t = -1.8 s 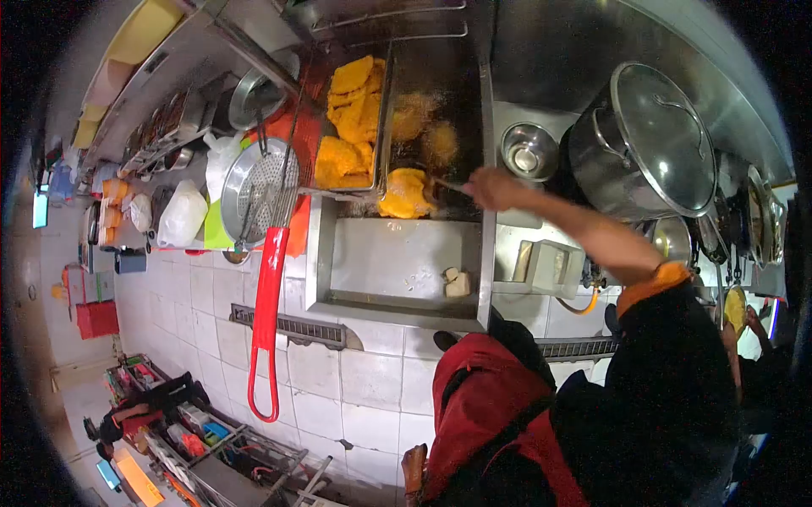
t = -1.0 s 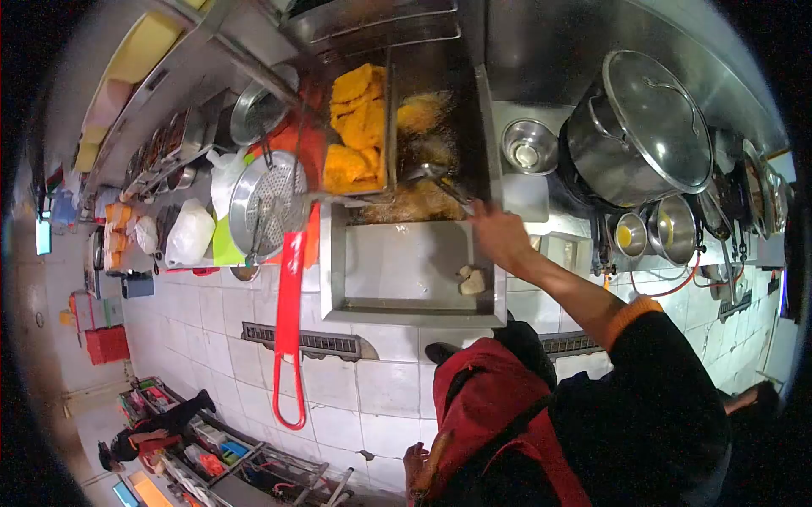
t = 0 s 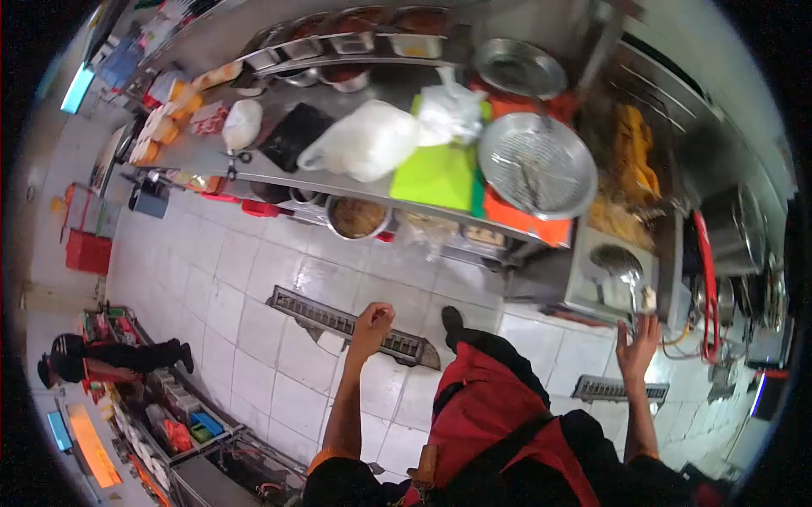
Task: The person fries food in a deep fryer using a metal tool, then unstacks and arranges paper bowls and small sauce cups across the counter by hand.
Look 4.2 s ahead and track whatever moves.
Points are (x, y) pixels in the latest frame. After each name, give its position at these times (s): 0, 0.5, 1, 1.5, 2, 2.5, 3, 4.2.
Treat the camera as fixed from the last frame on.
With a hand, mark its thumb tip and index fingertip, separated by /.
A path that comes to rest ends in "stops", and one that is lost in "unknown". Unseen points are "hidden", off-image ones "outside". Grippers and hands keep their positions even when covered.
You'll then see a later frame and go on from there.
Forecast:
stack of orange paper bowls: (165, 127) (165, 127) (165, 127) (166, 127) (162, 118) (158, 126) (146, 118) (141, 144)
stack of orange paper bowls: (184, 98) (184, 98) (184, 98) (182, 95) (207, 86) (197, 76) (179, 131) (181, 125)
left hand: (391, 316)/(390, 314) (214, 247)/(220, 251) (160, 155)/(163, 156) (161, 133)/(163, 133) (154, 125)/(157, 125) (153, 131)/(152, 132) (140, 127)/(139, 127) (136, 149)/(137, 152)
right hand: (619, 325)/(635, 315) (264, 185)/(261, 179) (183, 139)/(187, 135) (179, 87)/(186, 86) (204, 77)/(211, 75) (194, 70)/(201, 67) (175, 119)/(178, 117) (178, 112)/(180, 107)

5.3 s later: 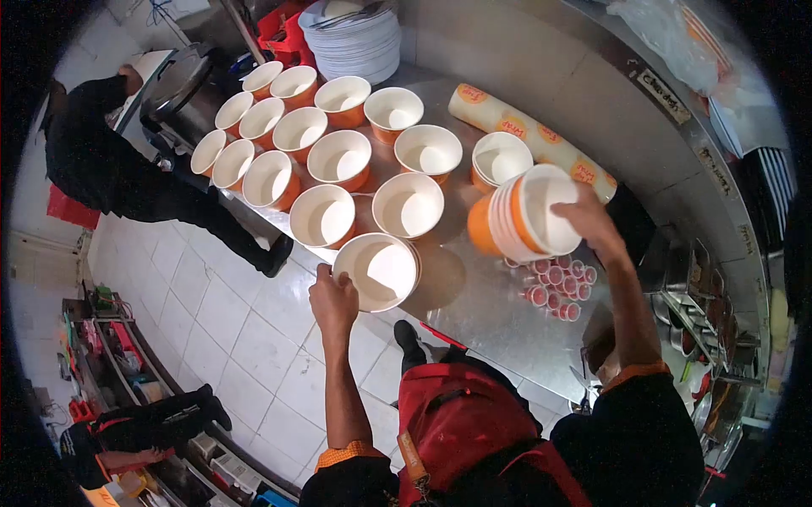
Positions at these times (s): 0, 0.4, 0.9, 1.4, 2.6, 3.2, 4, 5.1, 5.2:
stack of orange paper bowls: (377, 271) (381, 270) (381, 283) (467, 310) (476, 349) (565, 279) (549, 383) (489, 408) (502, 417)
stack of orange paper bowls: (528, 213) (498, 207) (495, 191) (571, 183) (509, 358) (583, 334) (578, 324) (548, 347) (588, 340)
left hand: (342, 272)/(334, 275) (348, 261)/(342, 273) (342, 271)/(341, 277) (436, 293)/(431, 293) (460, 307)/(449, 310) (568, 241)/(550, 236) (557, 347)/(553, 338) (489, 373)/(485, 367) (505, 376)/(505, 367)
right hand: (555, 207)/(552, 189) (534, 203)/(532, 188) (529, 180)/(531, 164) (596, 184)/(598, 172) (556, 349)/(565, 338) (636, 339)/(641, 333) (627, 319)/(623, 314) (609, 343)/(609, 336) (632, 339)/(632, 332)

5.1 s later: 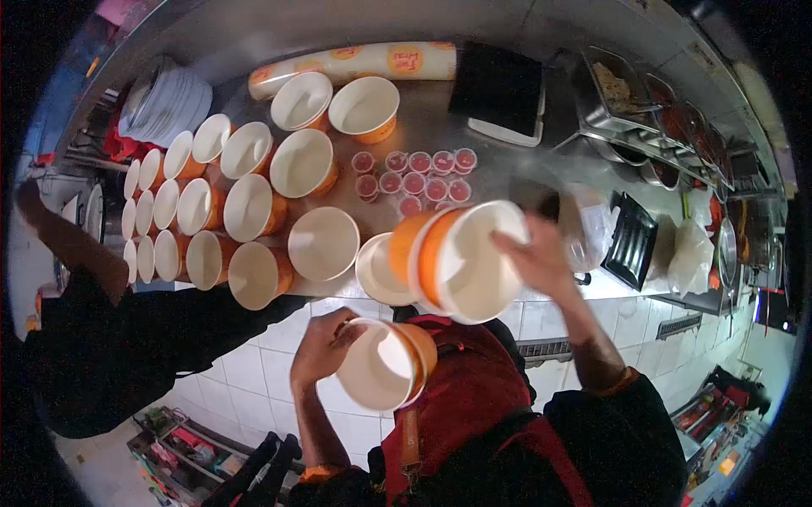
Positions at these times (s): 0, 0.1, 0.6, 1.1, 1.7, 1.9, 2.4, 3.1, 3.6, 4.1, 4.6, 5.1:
stack of orange paper bowls: (384, 364) (379, 375) (448, 217) (463, 78) (419, 154) (421, 155) (439, 158) (269, 333) (234, 303) (234, 328) (276, 331) (316, 354)
stack of orange paper bowls: (462, 260) (514, 229) (513, 199) (509, 209) stops
black square plate: (496, 86) (496, 86) (496, 86) (496, 86) (519, 70) (570, 64) (619, 81) (610, 73) stops
roll of cling film: (353, 65) (353, 65) (353, 65) (353, 65) (353, 65) (353, 65) (353, 65) (332, 61) (278, 60) (259, 69) stops
left hand: (364, 328)/(361, 323) (361, 331)/(357, 321) (412, 173)/(397, 168) (422, 61)/(411, 58) (381, 125)/(378, 129) (384, 123)/(380, 125) (402, 132)/(393, 135) (230, 329)/(235, 333) (200, 306)/(206, 314) (202, 324)/(204, 324) (255, 317)/(261, 306) (308, 326)/(315, 313)
right hand: (495, 233)/(505, 221) (542, 210)/(546, 199) (551, 182)/(558, 163) (540, 128)/(539, 130) (568, 115)/(570, 112) (629, 124)/(625, 115) (672, 142)/(665, 140) (402, 46)/(409, 48) (336, 37)/(346, 37) (303, 84)/(303, 66) (259, 113)/(260, 103) (288, 170)/(287, 152)

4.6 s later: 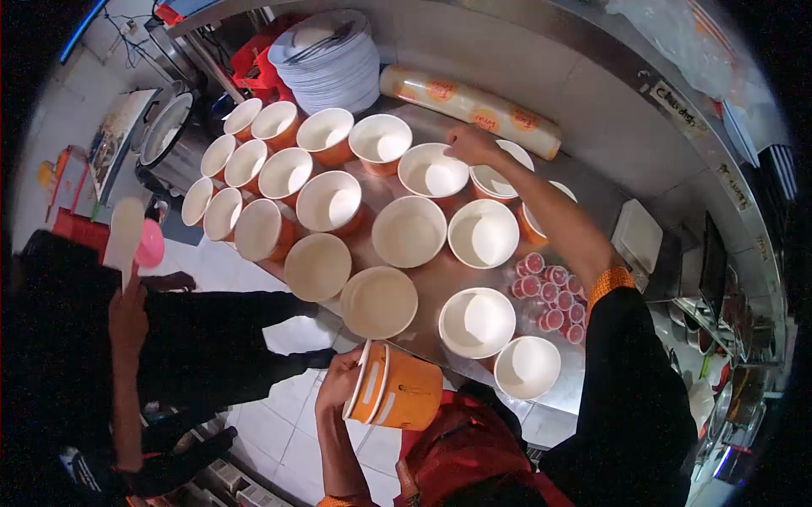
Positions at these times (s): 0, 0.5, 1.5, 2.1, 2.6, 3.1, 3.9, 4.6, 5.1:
stack of orange paper bowls: (393, 387) (435, 424) (458, 426) (456, 427) (442, 428) (329, 409) (411, 144) (506, 102) (516, 156)
orange paper bowl: (433, 171) (363, 152) stops
orange paper bowl: (502, 171) (502, 171) (497, 209) (501, 201) (509, 180) (403, 102) (394, 110) stops
orange paper bowl: (483, 233) (479, 234) (402, 227) stops
left hand: (374, 364)/(381, 353) (440, 396)/(445, 384) (467, 400)/(470, 393) (466, 400)/(466, 390) (449, 398)/(454, 389) (307, 374)/(310, 372) (356, 191)/(338, 173) (344, 298)/(343, 282) (420, 309)/(424, 294)
right hand: (450, 152)/(452, 142) (484, 240)/(489, 222) (500, 245)/(503, 242) (508, 236)/(518, 230) (510, 212)/(522, 207) (413, 118)/(416, 114) (438, 112)/(442, 103) (525, 95)/(535, 97) (561, 166)/(570, 157)

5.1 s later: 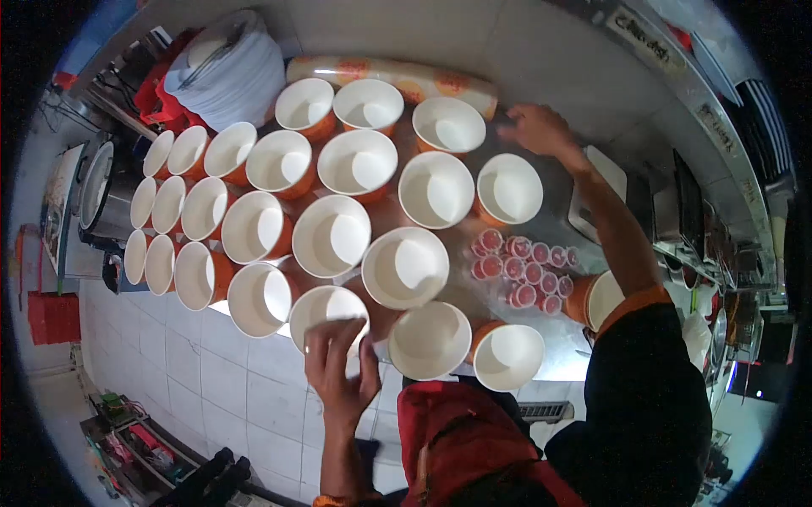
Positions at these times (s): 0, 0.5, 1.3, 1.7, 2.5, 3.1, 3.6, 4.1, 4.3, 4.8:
stack of orange paper bowls: (594, 300) (594, 300) (594, 300) (594, 300) (593, 309) (582, 199) (521, 198) (515, 196) (568, 189) (606, 274)
orange paper bowl: (509, 190) (498, 151) (499, 142) stops
left hand: (364, 335)/(363, 319) (403, 382)/(400, 385) (433, 397)/(434, 401) (543, 358)/(536, 325) (522, 222)/(525, 205) (510, 205)/(511, 192) (522, 274)/(509, 231) (520, 271)/(487, 225) (520, 265)/(483, 223) (509, 243)/(491, 229)
right hand: (501, 126)/(509, 114) (512, 130)/(518, 125) (511, 340)/(511, 328) (625, 285)/(635, 268) (613, 295)/(616, 282) (610, 200)/(617, 196) (553, 194)/(556, 194) (548, 183)/(548, 183) (605, 188)/(602, 191) (631, 267)/(638, 264)

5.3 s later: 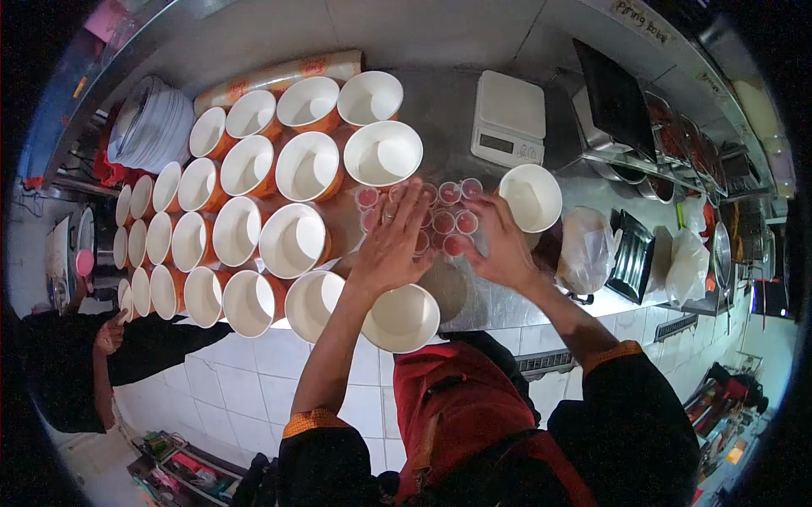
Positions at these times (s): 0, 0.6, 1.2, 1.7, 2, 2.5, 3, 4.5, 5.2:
small red sauce cup: (368, 198) (368, 198) (368, 198) (367, 198) (366, 199) (370, 202) (370, 212) (408, 256) (445, 272)
small red sauce cup: (453, 246) (475, 243) stops
small red sauce cup: hidden hidden hidden hidden hidden hidden hidden (424, 276) (448, 297)
left hand: (426, 244)/(421, 192) (461, 257)/(464, 236) (404, 225)/(398, 201) (378, 198)/(364, 191) (381, 199)/(368, 186) (382, 203)/(371, 193) (383, 212)/(373, 205) (416, 257)/(409, 248) (452, 273)/(443, 261)
right hand: (463, 245)/(472, 203) (470, 261)/(482, 235) (470, 278)/(477, 254) (427, 266)/(409, 241) (421, 265)/(408, 241) (426, 276)/(414, 254) (460, 289)/(453, 269) (418, 277)/(424, 279) (447, 295)/(451, 294)

